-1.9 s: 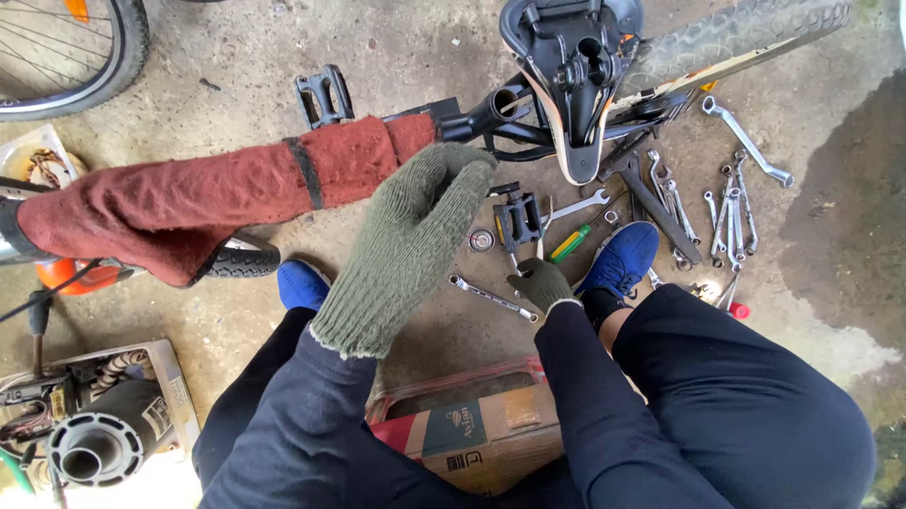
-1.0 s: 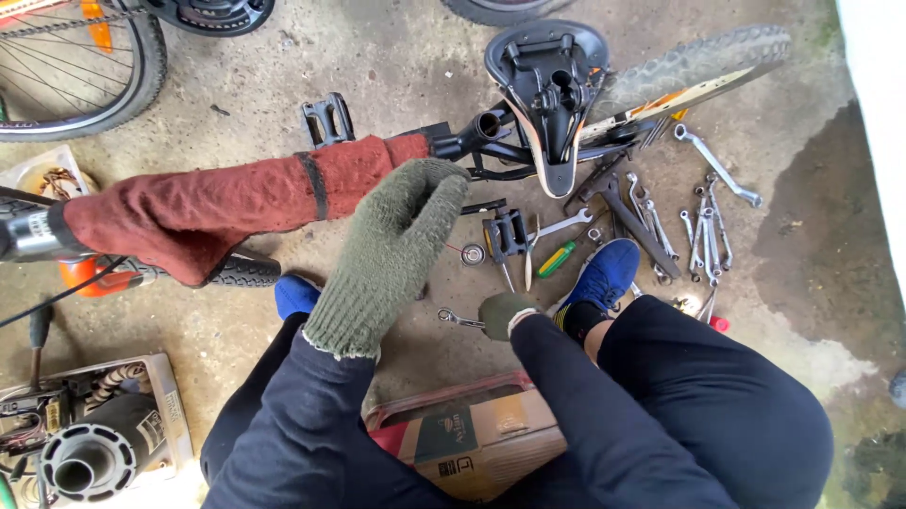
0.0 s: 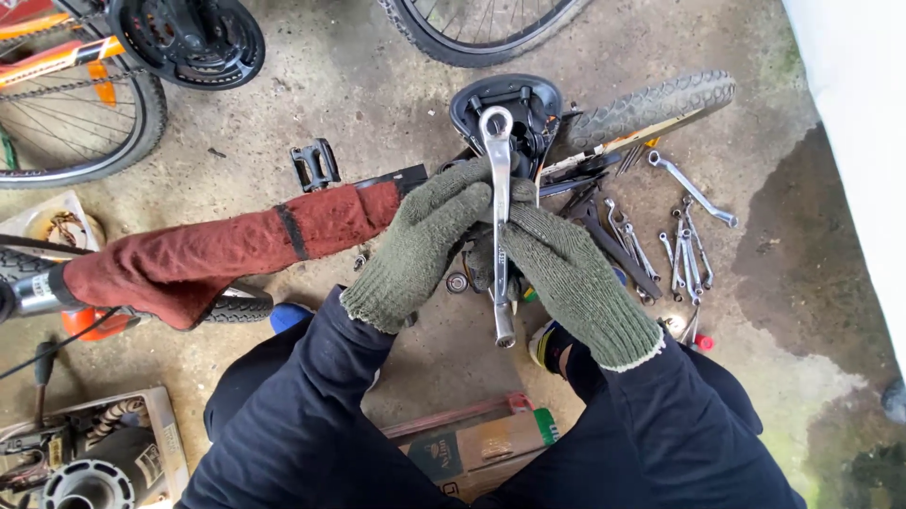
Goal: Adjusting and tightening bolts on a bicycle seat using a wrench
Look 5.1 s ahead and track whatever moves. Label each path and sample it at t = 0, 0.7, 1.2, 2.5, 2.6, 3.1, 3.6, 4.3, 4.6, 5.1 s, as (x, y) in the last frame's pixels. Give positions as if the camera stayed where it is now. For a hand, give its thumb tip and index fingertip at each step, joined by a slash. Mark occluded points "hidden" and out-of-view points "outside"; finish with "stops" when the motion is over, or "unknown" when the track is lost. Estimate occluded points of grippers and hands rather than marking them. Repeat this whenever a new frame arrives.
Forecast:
silver double-ended ring wrench: (501, 226) (446, 254) (471, 255) (457, 246) (455, 242) (453, 202) (452, 185) (441, 189) (443, 181) (468, 160)
black bicycle saddle: (515, 130) (515, 130) (515, 130) (518, 134) (519, 137) (547, 141) (531, 122) (520, 127) (517, 130) (526, 119)
left hand: (499, 190)/(513, 157) (347, 143)/(402, 138) (466, 200)/(478, 200) (472, 202)/(474, 179) (462, 195)/(464, 163) (460, 198)/(455, 153) (464, 198)/(457, 149) (447, 202)/(448, 164) (444, 200)/(451, 151) (461, 202)/(467, 149)
right hand: (502, 233)/(485, 211) (466, 263)/(447, 237) (465, 273)/(451, 253) (522, 171)/(516, 195) (522, 176)/(520, 201) (548, 218)/(537, 221) (531, 243)/(515, 210) (510, 232)/(521, 199) (505, 228)/(526, 193) (506, 214)/(536, 183)

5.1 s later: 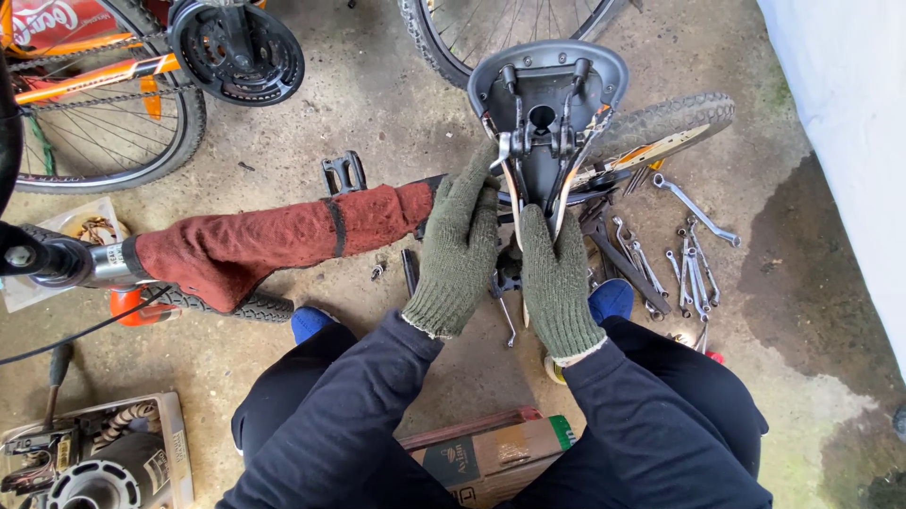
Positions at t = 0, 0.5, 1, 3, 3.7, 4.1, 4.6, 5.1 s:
silver double-ended ring wrench: (495, 163) (486, 173) (470, 242) (436, 459) (423, 460) (417, 468) (451, 495) (475, 447)
black bicycle saddle: (544, 134) (544, 134) (530, 144) (500, 498) outside outside (520, 500) (545, 470)
left hand: (489, 199)/(497, 151) (490, 188)/(489, 141) (491, 197)/(492, 158) (465, 381)/(486, 359) (433, 382)/(460, 357) (433, 389)/(445, 361) (511, 405)/(498, 370) (478, 467)/(491, 424)
right hand: (524, 220)/(550, 193) (519, 205)/(533, 192) (519, 213)/(528, 201) outside outside/(477, 479) outside/(499, 483) (499, 495)/(514, 442) (526, 473)/(547, 419)

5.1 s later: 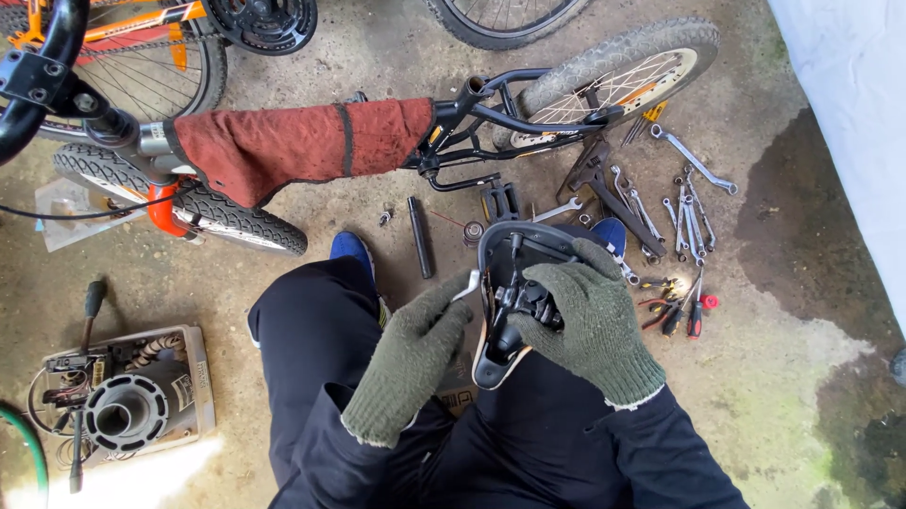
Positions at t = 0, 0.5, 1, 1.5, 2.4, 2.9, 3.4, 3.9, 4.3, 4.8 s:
silver double-ended ring wrench: (462, 294) (482, 284) (466, 281) (456, 280) (449, 270) (469, 277) (463, 271) (477, 279) (470, 263) (480, 270)
black bicycle saddle: (517, 297) (512, 295) (499, 292) (486, 287) (498, 284) (496, 286) (493, 280) (511, 273) (505, 277) (505, 278)
left hand: (463, 306)/(476, 279) (472, 305)/(489, 272) (435, 266)/(476, 226) (431, 272)/(451, 242) (451, 282)/(460, 256) (461, 323)/(460, 286) (418, 276)/(406, 262) (479, 291)/(482, 258) (473, 273)/(467, 252) (450, 294)/(473, 261)
right hand: (504, 314)/(522, 265) (503, 309)/(518, 273) (488, 295)/(511, 251) (468, 310)/(488, 252) (488, 295)/(509, 255) (485, 296)/(498, 260) (470, 301)/(488, 252) (509, 288)/(523, 253) (502, 290)/(516, 258) (499, 291)/(509, 263)

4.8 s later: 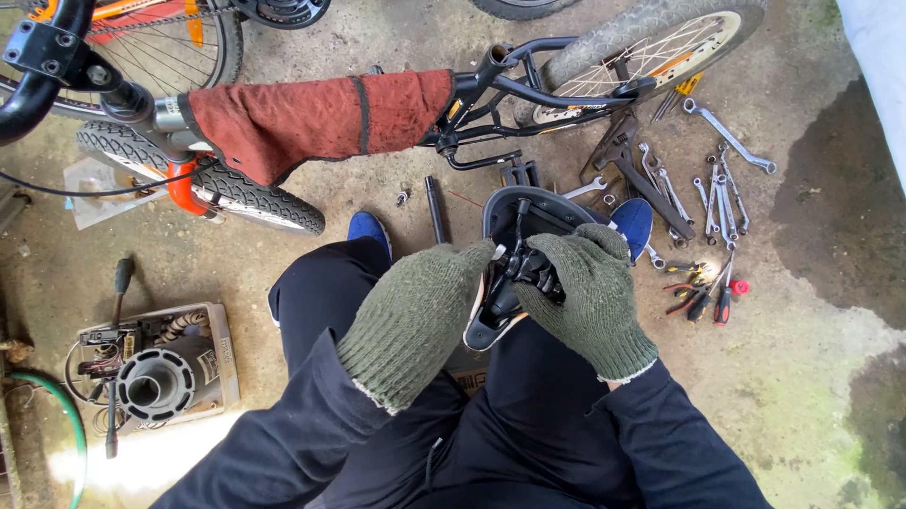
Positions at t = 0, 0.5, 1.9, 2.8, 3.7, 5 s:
silver double-ended ring wrench: (497, 254) (501, 252) (493, 249) (469, 216) hidden (461, 338)
left hand: (465, 279)/(489, 245) (471, 280)/(495, 249) (368, 225)/(401, 253) (482, 237)/(487, 204) (526, 222)/(526, 234) (520, 215)/(514, 223)
right hand: (517, 277)/(528, 247) (515, 271)/(528, 238) (510, 279)/(524, 243) (497, 279)/(525, 236) (504, 288)/(522, 246) (499, 301)/(517, 238)

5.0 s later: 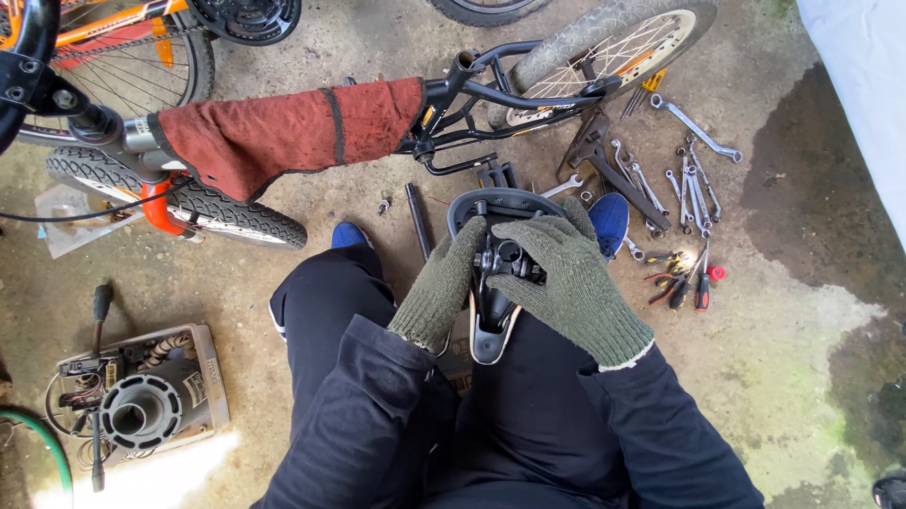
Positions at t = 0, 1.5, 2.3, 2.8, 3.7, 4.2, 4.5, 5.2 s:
silver double-ended ring wrench: (447, 336) (459, 273) (469, 260) (475, 253) (466, 242) (473, 245) (476, 251) (452, 311)
left hand: (495, 213)/(492, 222) (465, 281)/(462, 247) (427, 268)/(428, 254) (460, 283)/(472, 240) (435, 285)/(461, 234) (448, 285)/(468, 244) (457, 268)/(476, 242) (461, 330)/(461, 274)
right hand: (481, 298)/(495, 235) (493, 279)/(490, 230) (475, 287)/(491, 242) (487, 275)/(512, 223) (492, 271)/(497, 230) (488, 271)/(499, 226) (492, 272)/(503, 228) (503, 273)/(512, 230)

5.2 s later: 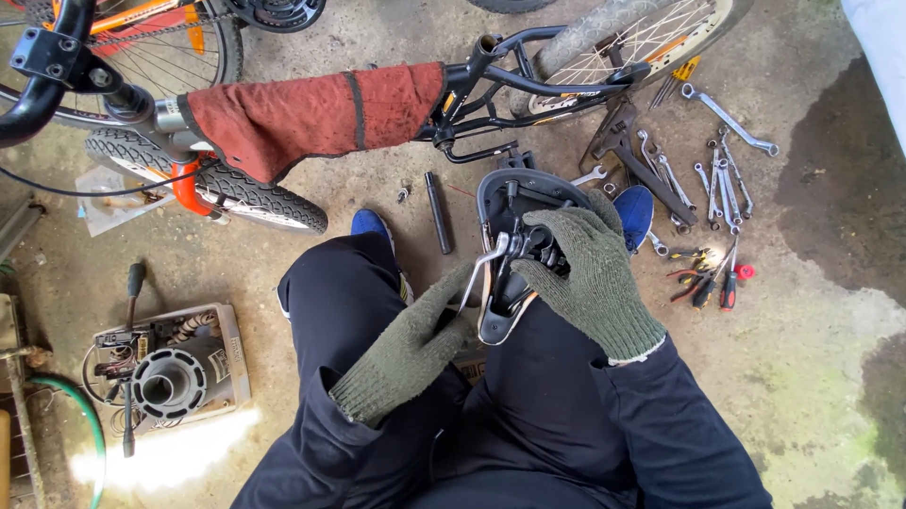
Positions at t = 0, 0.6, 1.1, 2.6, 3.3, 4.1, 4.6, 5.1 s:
silver double-ended ring wrench: (466, 297) (454, 305) (457, 283) (485, 243) (478, 243) (496, 234) (448, 209) (481, 281)
black bicycle saddle: (518, 249) (520, 250) (521, 248) (527, 240) (522, 239) (530, 235) stops
left hand: (475, 316)/(477, 260) (458, 300)/(475, 255) (444, 311)/(458, 261) (473, 286)/(478, 247) (450, 314)/(469, 243) (471, 287)/(488, 236) (447, 258)/(449, 208) (461, 339)/(498, 288)

